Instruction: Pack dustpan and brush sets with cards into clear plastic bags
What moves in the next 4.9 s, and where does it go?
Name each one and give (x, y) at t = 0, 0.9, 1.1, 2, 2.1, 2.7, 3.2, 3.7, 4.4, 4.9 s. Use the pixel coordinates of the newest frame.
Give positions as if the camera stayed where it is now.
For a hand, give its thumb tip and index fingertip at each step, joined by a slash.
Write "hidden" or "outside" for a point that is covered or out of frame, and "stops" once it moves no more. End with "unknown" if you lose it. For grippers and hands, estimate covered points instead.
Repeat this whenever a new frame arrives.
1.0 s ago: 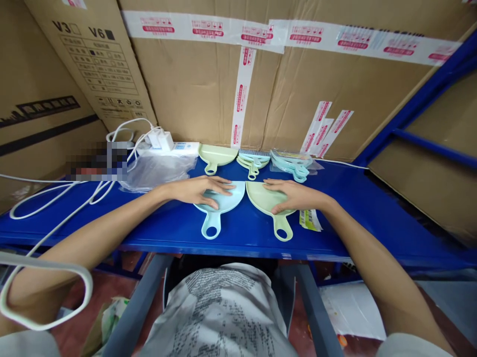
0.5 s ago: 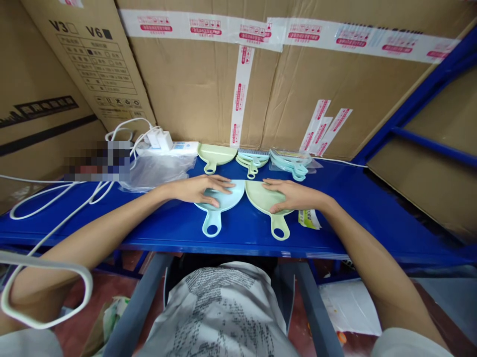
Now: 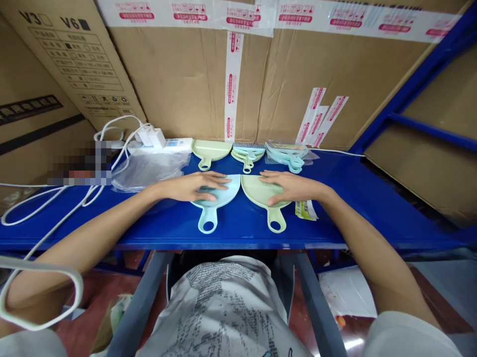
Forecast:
light blue hand brush: (248, 151) (245, 149) (245, 149) (242, 119) (231, 135) (212, 151) (210, 191) stops
green brush with grey bristles: (247, 157) (243, 156) (243, 155) (246, 143) (239, 158) (262, 157) (266, 188) (263, 191) stops
left hand: (216, 201)/(232, 191) (209, 167)/(210, 171) (209, 167)/(210, 171) (201, 148)/(203, 130) (188, 136)/(203, 132) (191, 149)/(194, 150) (187, 165)/(182, 176) (204, 167)/(208, 168) stops
right hand: (265, 204)/(255, 178) (245, 172)/(242, 169) (244, 169)/(241, 167) (289, 107)/(286, 105) (278, 117)/(274, 116) (296, 108)/(299, 110) (292, 205)/(279, 203) (262, 186)/(260, 190) (245, 164)/(246, 164) (243, 161)/(243, 159)

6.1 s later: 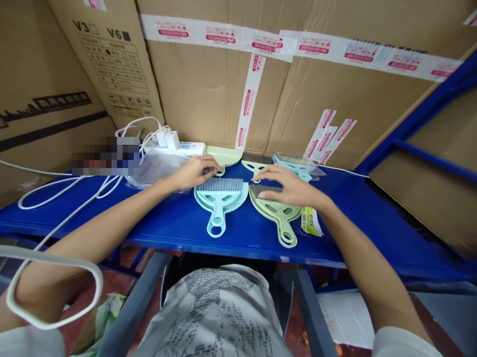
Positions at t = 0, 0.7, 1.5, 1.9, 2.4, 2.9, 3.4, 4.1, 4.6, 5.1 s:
light blue dustpan: (221, 201) (217, 201) (237, 159) (238, 156) (243, 162) (249, 151) (247, 155) (236, 173) (229, 187) (226, 191)
light blue hand brush: (220, 196) (220, 198) (240, 156) (242, 156) (246, 162) (252, 152) (251, 156) (240, 173) (233, 185) (231, 188)
left hand: (217, 172)/(221, 173) (216, 168)/(219, 170) (219, 161)/(221, 151) (226, 166)/(223, 154) (229, 175)/(227, 159) (225, 165)/(226, 152) (224, 174)/(224, 147) (224, 169)/(226, 160) (229, 178)/(225, 173) (220, 177)/(222, 177)
right hand: (258, 198)/(251, 183) (227, 221)/(217, 221) (271, 171)/(273, 168) (267, 171)/(265, 170) (265, 176)/(266, 182) (272, 167)/(270, 174) (273, 168)/(270, 176) (261, 180)/(261, 187) (251, 188)/(255, 197) (249, 191)/(255, 202)

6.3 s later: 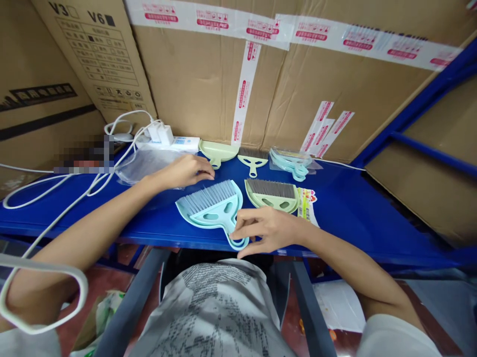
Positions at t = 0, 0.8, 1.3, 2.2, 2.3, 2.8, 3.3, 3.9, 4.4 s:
light blue dustpan: (212, 209) (210, 207) (210, 207) (210, 207) (210, 207) (217, 205) (215, 200) stops
light green dustpan: (273, 200) (273, 200) (270, 205) (274, 180) (272, 181) (266, 199) (264, 201) (270, 203) (271, 203)
light blue hand brush: (213, 206) (210, 204) (210, 204) (210, 204) (210, 204) (216, 203) (215, 198) stops
green brush with grey bristles: (273, 196) (273, 196) (271, 202) (274, 177) (272, 178) (266, 195) (264, 197) (269, 199) (271, 200)
left hand: (215, 177)/(213, 181) (218, 181)/(215, 185) (218, 180)/(215, 185) (218, 180)/(214, 185) (218, 180)/(214, 186) (198, 237)/(239, 193) (196, 222)/(228, 182) (186, 136)/(182, 139) (190, 175)/(196, 164)
right hand: (239, 260)/(235, 243) (291, 232)/(261, 190) (282, 251)/(258, 203) (280, 188)/(266, 169) (281, 190)/(265, 172) (278, 218)/(251, 207) (263, 204)/(253, 181) (269, 212)/(258, 187) (270, 212)/(258, 187)

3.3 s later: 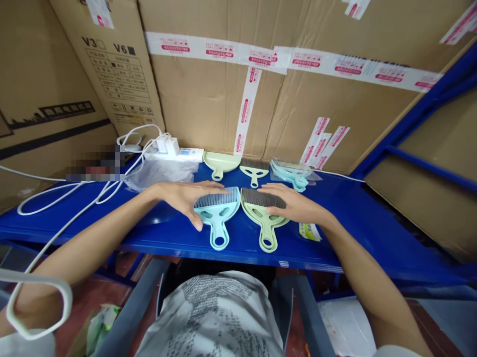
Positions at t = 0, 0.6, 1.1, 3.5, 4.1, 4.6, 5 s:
yellow-green label card: (310, 229) (310, 229) (310, 229) (310, 229) (310, 229) (327, 176) (252, 191)
left hand: (198, 231)/(230, 192) (192, 149)/(188, 151) (193, 184)/(199, 174) (218, 178)/(218, 180) (218, 173)/(215, 176) (215, 165)/(213, 170) (212, 161)/(224, 170)
right hand: (264, 214)/(254, 192) (270, 222)/(259, 197) (270, 222)/(259, 198) (314, 175)/(319, 180) (305, 200)/(310, 198) (344, 169)/(347, 161) (261, 187)/(259, 178)

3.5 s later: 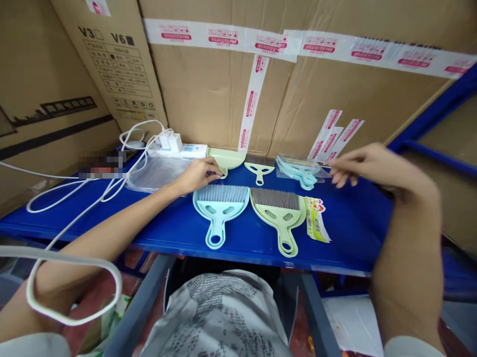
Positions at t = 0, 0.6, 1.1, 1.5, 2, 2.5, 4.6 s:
yellow-green label card: (317, 219) (317, 219) (346, 176) (259, 191) (241, 193) (227, 191) (226, 195)
yellow-green label card: hidden hidden (320, 225) (320, 225) (320, 225) (320, 225) (343, 191)
left hand: (222, 176)/(223, 178) (222, 170)/(220, 173) (220, 162)/(217, 167) (217, 158)/(229, 168) (234, 193)/(235, 187) (222, 195)/(229, 184) (214, 197)/(223, 196)
right hand: (326, 173)/(330, 179) (314, 199)/(319, 197) (360, 168)/(363, 158) (269, 187)/(266, 176) (261, 197)/(263, 196) (321, 162)/(322, 162) (348, 180)/(334, 167)

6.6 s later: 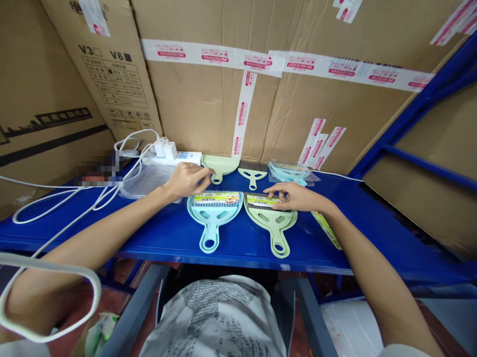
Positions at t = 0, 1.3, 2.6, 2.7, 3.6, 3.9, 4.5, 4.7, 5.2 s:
light blue dustpan: (215, 212) (214, 212) (212, 214) (212, 214) (212, 213) (211, 209) (221, 200) (214, 211) (221, 224)
light blue hand brush: (215, 210) (214, 210) (212, 213) (212, 212) (212, 212) (211, 208) (221, 200) (211, 211) (218, 225)
yellow-green label card: (216, 199) (213, 198) (214, 202) (213, 201) (213, 201) (213, 195) (220, 189) (208, 195) (232, 210)
right hand: (271, 207)/(262, 194) (230, 233)/(217, 187) (233, 231)/(218, 179) (233, 230)/(218, 180) (199, 263)/(206, 260) (203, 274)/(214, 278) (205, 264)/(220, 270) (209, 234)/(215, 222) (230, 212)/(218, 200)

